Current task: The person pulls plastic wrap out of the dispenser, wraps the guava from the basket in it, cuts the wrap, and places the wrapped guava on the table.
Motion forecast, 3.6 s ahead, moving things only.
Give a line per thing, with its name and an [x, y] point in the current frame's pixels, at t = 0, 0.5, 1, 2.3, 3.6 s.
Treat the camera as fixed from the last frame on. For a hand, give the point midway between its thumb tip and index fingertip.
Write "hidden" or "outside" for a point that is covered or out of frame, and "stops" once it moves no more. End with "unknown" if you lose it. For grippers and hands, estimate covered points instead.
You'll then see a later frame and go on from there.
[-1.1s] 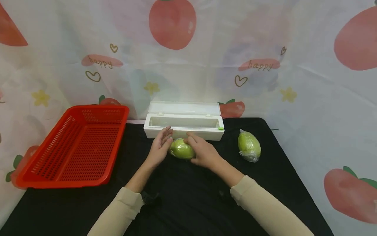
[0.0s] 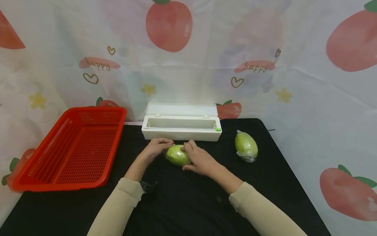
green guava in plastic wrap: [178, 155] [181, 157] [183, 158] [187, 156] [222, 157]
left hand: [179, 143] [181, 141] [188, 141] [183, 134] [220, 150]
right hand: [188, 159] [192, 162] [193, 166] [194, 153] [233, 151]

